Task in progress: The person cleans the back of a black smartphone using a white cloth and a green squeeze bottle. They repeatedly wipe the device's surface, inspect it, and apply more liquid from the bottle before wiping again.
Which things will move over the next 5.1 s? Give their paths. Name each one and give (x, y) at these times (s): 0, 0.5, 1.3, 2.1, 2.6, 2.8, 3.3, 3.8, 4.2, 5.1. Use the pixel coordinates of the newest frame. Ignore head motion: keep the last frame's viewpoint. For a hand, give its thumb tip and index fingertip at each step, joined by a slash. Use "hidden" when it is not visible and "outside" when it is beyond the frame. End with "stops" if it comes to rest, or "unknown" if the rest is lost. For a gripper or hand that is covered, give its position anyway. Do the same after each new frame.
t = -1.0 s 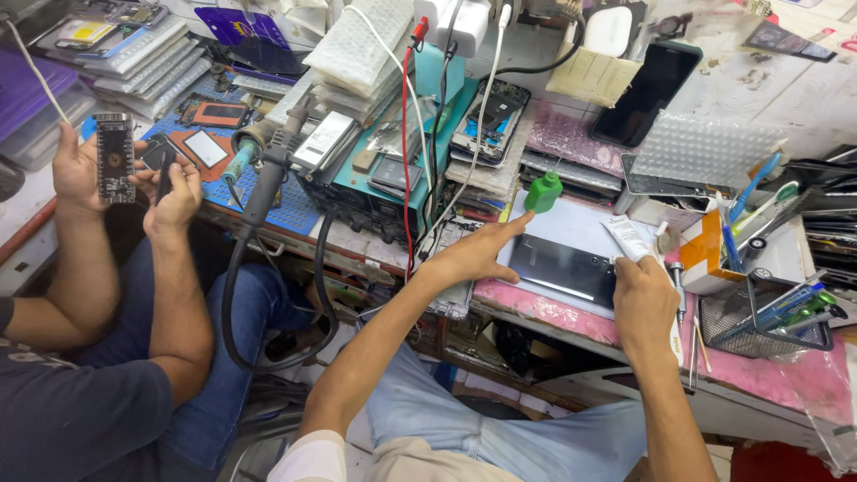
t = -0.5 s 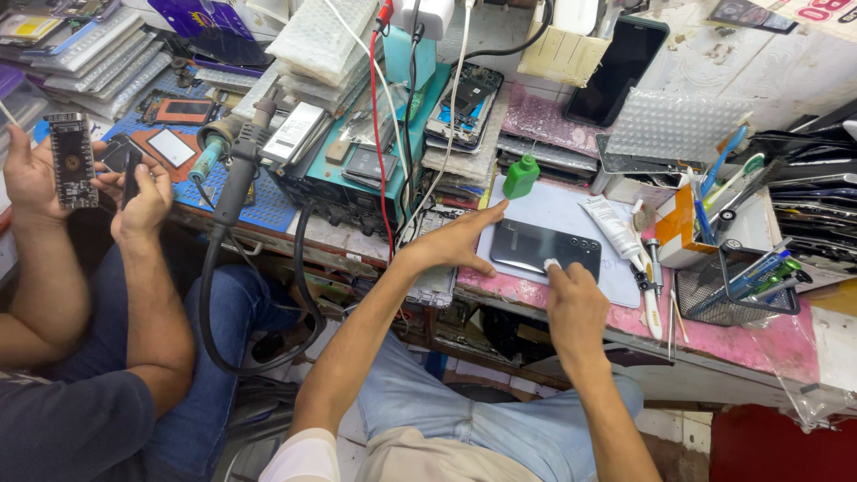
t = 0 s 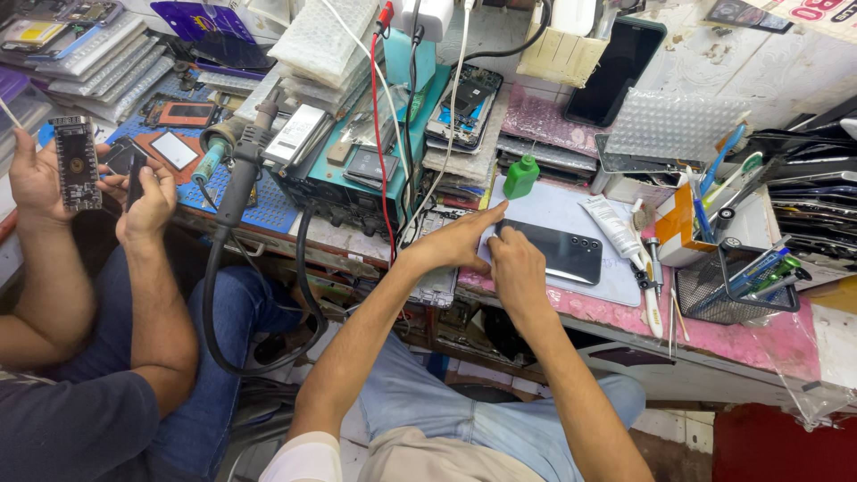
small white cloth: (519, 261) (488, 257) (499, 220) (501, 229) hidden hidden hidden hidden hidden (602, 284)
right hand: (495, 251)/(492, 246) (493, 271)/(490, 268) (495, 237)/(492, 230) (496, 251)/(494, 249) (495, 267)/(493, 261) (503, 227)/(502, 224) (504, 227)/(502, 224) (498, 239)/(494, 235) (566, 237)/(561, 236) (606, 293)/(605, 282)

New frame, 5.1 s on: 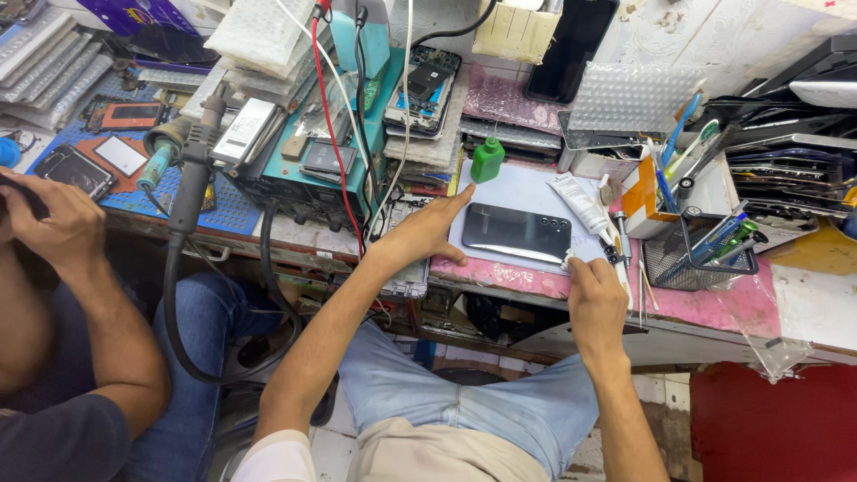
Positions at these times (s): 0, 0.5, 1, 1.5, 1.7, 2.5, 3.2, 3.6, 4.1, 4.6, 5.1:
black smartphone: (517, 233) (517, 233) (535, 236) (539, 244) (540, 255) (529, 345) (536, 356) (550, 362) (551, 378) (543, 387) (548, 376)
small white cloth: (569, 261) (588, 240) (597, 246) stops
left hand: (462, 268)/(470, 184) (498, 262)/(505, 191) (507, 266)/(521, 208) (523, 243)/(520, 222) (521, 261)/(518, 239) (506, 361)/(497, 339) (527, 400)/(514, 372) (544, 464)/(525, 418) (538, 469)/(536, 428) (548, 337)/(553, 269) (528, 428)/(518, 357)
right hand: (574, 269)/(573, 259) (586, 264)/(581, 240) (584, 308)/(597, 288) (589, 378)/(602, 362) (579, 398)/(600, 396) (516, 402)/(533, 352) (525, 383)/(532, 320) (579, 381)/(518, 319) (596, 390)/(532, 327) (589, 401)/(515, 349) (554, 392)/(530, 339)

